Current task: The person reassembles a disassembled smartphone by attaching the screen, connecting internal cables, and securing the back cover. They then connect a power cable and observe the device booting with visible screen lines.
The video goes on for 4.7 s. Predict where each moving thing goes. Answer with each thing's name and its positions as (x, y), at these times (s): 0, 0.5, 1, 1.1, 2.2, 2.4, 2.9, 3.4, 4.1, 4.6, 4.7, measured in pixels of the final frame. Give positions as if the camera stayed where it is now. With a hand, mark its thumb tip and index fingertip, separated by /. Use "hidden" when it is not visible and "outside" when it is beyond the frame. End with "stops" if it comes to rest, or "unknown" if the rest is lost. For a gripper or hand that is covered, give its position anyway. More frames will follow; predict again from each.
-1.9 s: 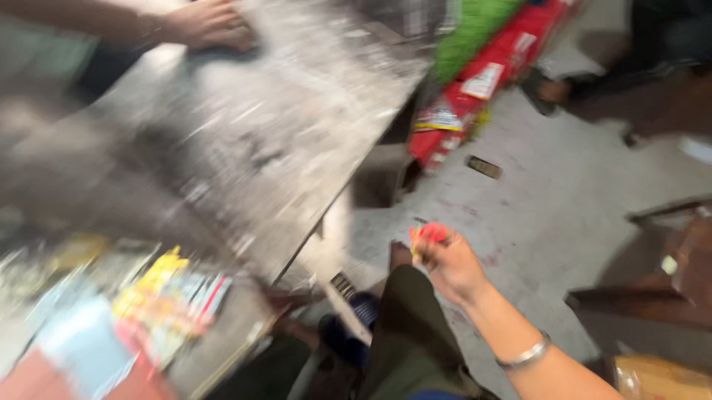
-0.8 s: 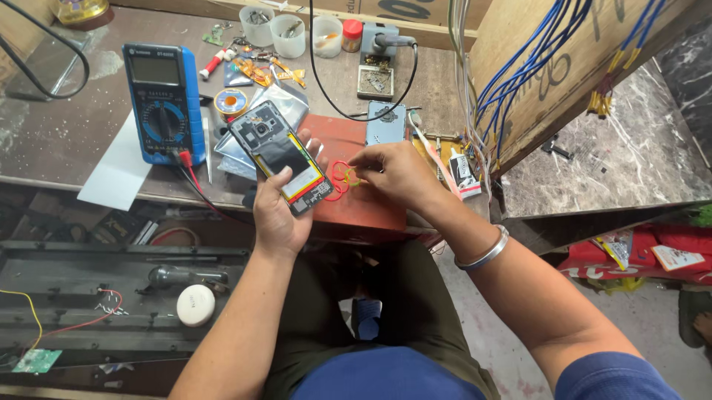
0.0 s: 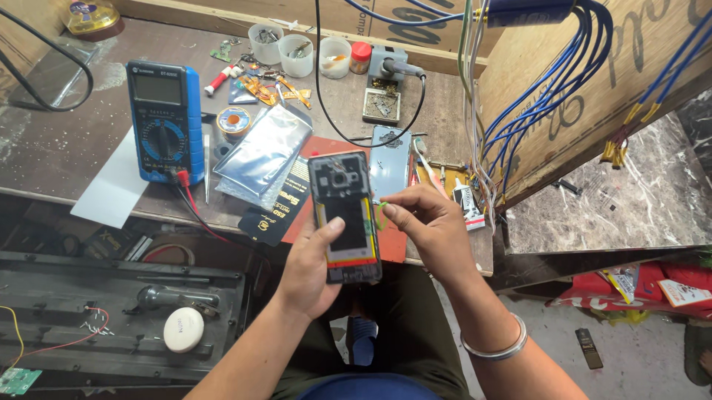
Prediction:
smartphone without back cover: (345, 218) (360, 244) (366, 246) (359, 244) (360, 242) (366, 253) (364, 256) (364, 270) (362, 264) (367, 270) (369, 271)
green rubber band: (380, 204) (397, 212) (414, 220) (428, 201) (380, 240) (384, 246) (384, 258) (382, 270) (381, 270) (384, 274) (385, 274)
left hand: (338, 221)/(353, 195) (346, 241)/(376, 220) (355, 249)/(374, 226) (353, 247)/(365, 224) (361, 256)/(364, 238) (366, 260)/(368, 241) (351, 241)/(363, 230) (349, 228)/(348, 221) (346, 240)/(358, 231) (359, 249)/(364, 246) (360, 248)/(365, 246)
right hand: (389, 210)/(385, 205) (399, 210)/(388, 215) (417, 209)/(401, 182) (425, 209)/(417, 173) (408, 263)/(412, 246) (405, 236)/(405, 227) (385, 204)/(373, 205) (374, 223)/(366, 221) (384, 209)/(372, 215) (370, 225)/(370, 215) (371, 226)/(370, 217)

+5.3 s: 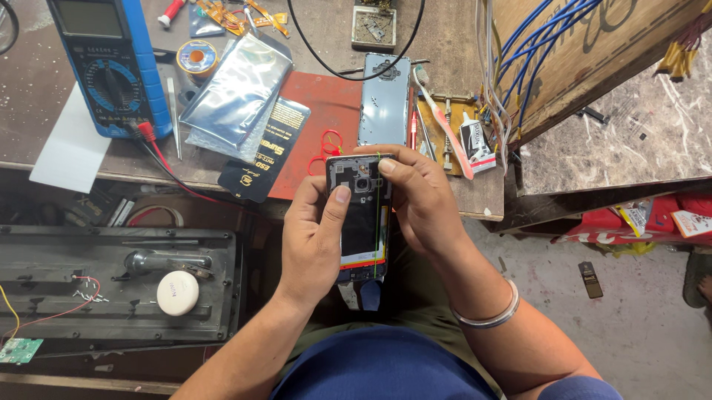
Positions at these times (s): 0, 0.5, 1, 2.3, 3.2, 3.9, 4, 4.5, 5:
smartphone without back cover: (358, 218) (364, 221) (362, 219) (350, 201) (302, 213) (286, 198) (302, 204) (330, 217) (342, 230)
green rubber band: (378, 220) (383, 223) hidden (367, 198) (279, 220) (266, 207) (282, 210) (310, 221) (323, 232)
red rubber band: hidden hidden hidden hidden hidden hidden (342, 161) (366, 206) (388, 188)
left hand: (342, 191)/(350, 190) (355, 201)/(359, 195) (349, 198)/(355, 195) (319, 174)/(330, 169) (302, 211)/(307, 187) (295, 195)/(293, 157) (311, 202)/(309, 167) (338, 219)/(337, 188) (344, 226)/(356, 205)
right hand: (386, 164)/(360, 154) (384, 169)/(370, 162) (379, 167)/(363, 160) (383, 179)/(364, 173) (367, 128)/(366, 126) (335, 147)/(336, 146) (349, 158)/(342, 162) (377, 197)/(371, 202) (374, 190)/(366, 200)

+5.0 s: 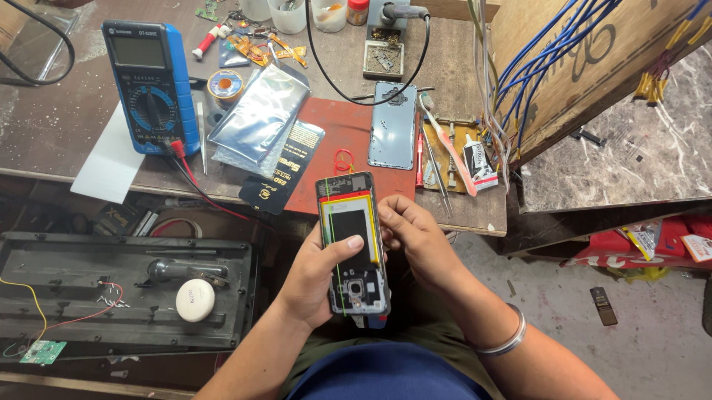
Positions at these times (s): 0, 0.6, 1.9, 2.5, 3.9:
smartphone without back cover: (353, 243) (358, 253) (356, 226) (358, 192) (340, 199)
green rubber band: (335, 246) (342, 253) (337, 236) (341, 198) (331, 200)
red rubber band: (397, 206) (422, 185) (380, 213) (375, 187) (358, 192)
left hand: (355, 240)/(366, 220) (343, 246)/(364, 212) (347, 239)/(347, 216) (317, 215)/(303, 169) (334, 213)/(322, 183)
right hand: (383, 207)/(375, 217) (411, 188)/(399, 160) (420, 237)/(433, 224) (389, 223)/(378, 187) (386, 220)/(354, 194)

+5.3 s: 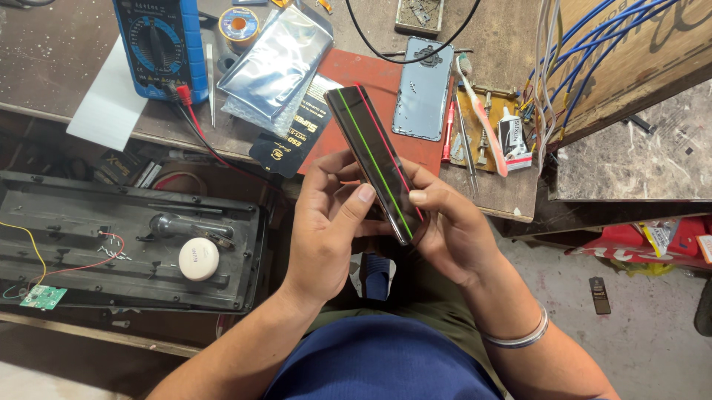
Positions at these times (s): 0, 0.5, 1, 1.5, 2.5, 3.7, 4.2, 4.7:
smartphone without back cover: (375, 164) (373, 167) (386, 153) (363, 156) (359, 163) (365, 164) (367, 169) (372, 174)
green rubber band: (375, 163) (375, 167) (366, 150) (344, 167) (341, 168) (346, 170) (350, 174) (354, 179)
red rubber band: (390, 153) (386, 150) (405, 145) (366, 151) (374, 164) (377, 167) (380, 171) (381, 175)
left hand: (366, 188)/(360, 153) (371, 190)/(362, 155) (359, 185)/(364, 150) (358, 193)/(351, 149) (371, 199)/(343, 145) (379, 203)/(357, 151) (367, 190)/(361, 151) (366, 189)/(364, 158)
right hand: (420, 195)/(382, 165) (409, 216)/(376, 167) (392, 212)/(402, 143) (414, 218)/(401, 178) (405, 218)/(388, 194) (408, 229)/(393, 201) (407, 234)/(393, 204) (405, 225)/(397, 212)

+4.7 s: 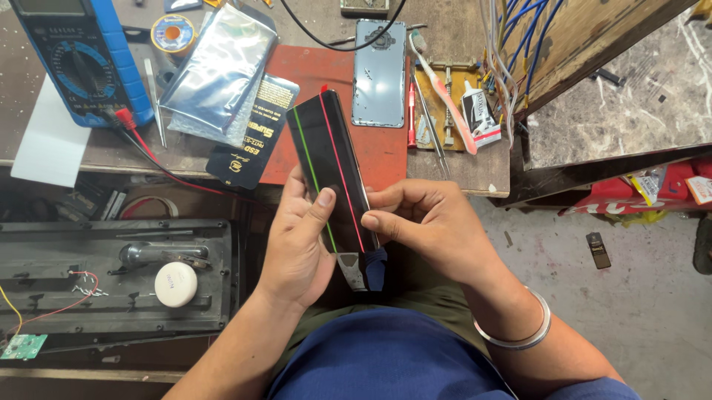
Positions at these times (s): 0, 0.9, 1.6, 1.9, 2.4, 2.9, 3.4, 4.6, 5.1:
smartphone without back cover: (333, 172) (356, 200) (363, 208) (366, 207) (365, 207) (360, 213) (362, 215) (367, 209) (376, 203)
green rubber band: (314, 180) (337, 196) (340, 204) (343, 204) (345, 205) (340, 209) (342, 211) (347, 209) (364, 204)
red rubber band: (342, 172) (376, 203) (383, 215) (386, 211) (385, 208) (371, 213) (372, 217) (386, 212) (397, 206)
left hand: (326, 190)/(322, 156) (336, 208)/(345, 171) (338, 222)/(345, 182) (341, 222)/(344, 186) (349, 223)/(352, 181) (341, 219)/(356, 184) (343, 222)/(362, 187) (340, 221)/(348, 187) (348, 233)/(358, 183)
right hand: (374, 221)/(365, 207) (400, 166)/(398, 136) (416, 175)/(409, 150) (414, 170)/(412, 144) (420, 129)/(402, 133) (397, 176)/(383, 129) (410, 158)/(390, 130) (417, 155)/(410, 148) (431, 135)/(418, 131)

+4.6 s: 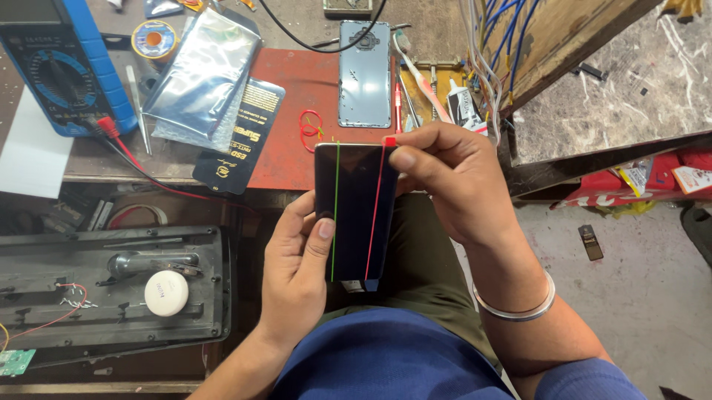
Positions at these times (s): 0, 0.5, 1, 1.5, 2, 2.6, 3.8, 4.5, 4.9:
smartphone without back cover: (355, 211) (364, 205) (358, 206) (355, 199) (355, 196) (360, 200) (305, 194) (312, 163) (327, 152)
green rubber band: (335, 211) (352, 206) (353, 207) (358, 203) (357, 199) (360, 203) (290, 202) (293, 168) (316, 156)
red rubber band: (374, 213) (384, 207) (371, 206) hidden hidden hidden (327, 189) (330, 159) (350, 140)
left hand: (329, 224)/(335, 189) (335, 235)/(345, 185) (341, 240)/(357, 201) (345, 246)/(357, 204) (348, 249)/(349, 199) (356, 245)/(360, 202) (272, 212)/(324, 193) (276, 176)/(328, 159) (294, 174)/(320, 152)
right hand: (403, 156)/(395, 148) (416, 134)/(403, 131) (405, 132)/(388, 114) (363, 186)/(363, 133) (347, 239)/(361, 142) (362, 166)/(366, 136) (348, 215)/(355, 176) (344, 185)/(346, 153) (346, 173)/(360, 135)

